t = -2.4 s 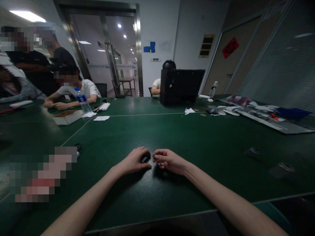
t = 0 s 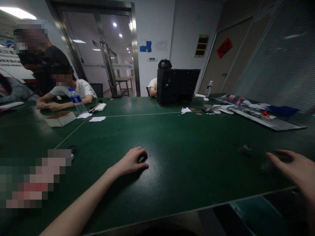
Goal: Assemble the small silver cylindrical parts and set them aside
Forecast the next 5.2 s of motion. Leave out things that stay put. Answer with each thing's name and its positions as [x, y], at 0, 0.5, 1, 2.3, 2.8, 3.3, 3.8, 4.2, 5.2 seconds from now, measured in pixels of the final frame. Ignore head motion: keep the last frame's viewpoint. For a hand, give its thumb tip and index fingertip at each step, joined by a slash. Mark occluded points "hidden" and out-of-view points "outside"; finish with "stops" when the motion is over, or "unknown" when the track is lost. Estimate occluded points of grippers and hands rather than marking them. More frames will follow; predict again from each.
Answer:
small silver cylindrical part with white end: [245, 149] [239, 148] [168, 150] [152, 157] [152, 157] [152, 158] [151, 158] stops
left hand: [149, 166]/[148, 159] [149, 166]/[148, 159] [149, 166]/[148, 159] [147, 164]/[148, 158] [147, 163]/[148, 158] [148, 163]/[148, 158] [147, 163]/[148, 159] [147, 163]/[148, 156] [148, 159]/[149, 155]
right hand: [267, 154]/[275, 155] [242, 148]/[239, 146] [170, 152]/[166, 149] [154, 162]/[148, 155] [152, 163]/[150, 155] [154, 163]/[148, 155] [153, 163]/[148, 155] [153, 163]/[150, 155] [151, 164]/[149, 152]

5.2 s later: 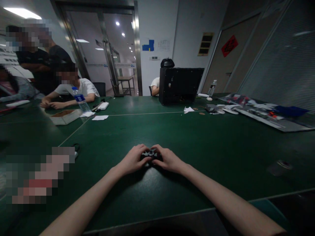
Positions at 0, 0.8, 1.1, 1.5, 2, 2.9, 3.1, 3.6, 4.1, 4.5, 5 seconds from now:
right hand: [153, 163]/[151, 151] [155, 162]/[150, 151] [155, 162]/[150, 151] [156, 163]/[150, 152] [155, 162]/[151, 156] [155, 162]/[152, 157] [155, 163]/[152, 157] [155, 163]/[151, 154] [154, 164]/[152, 158] stops

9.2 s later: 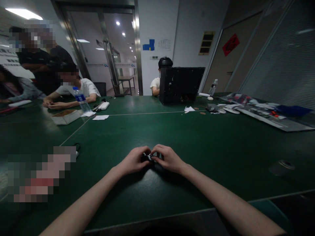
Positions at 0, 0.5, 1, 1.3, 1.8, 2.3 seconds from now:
small dark metal part: [146, 157] [157, 157] stops
left hand: [150, 163]/[151, 157] [152, 160]/[153, 154] [153, 155]/[151, 153] stops
right hand: [153, 158]/[152, 157] [155, 165]/[150, 149] stops

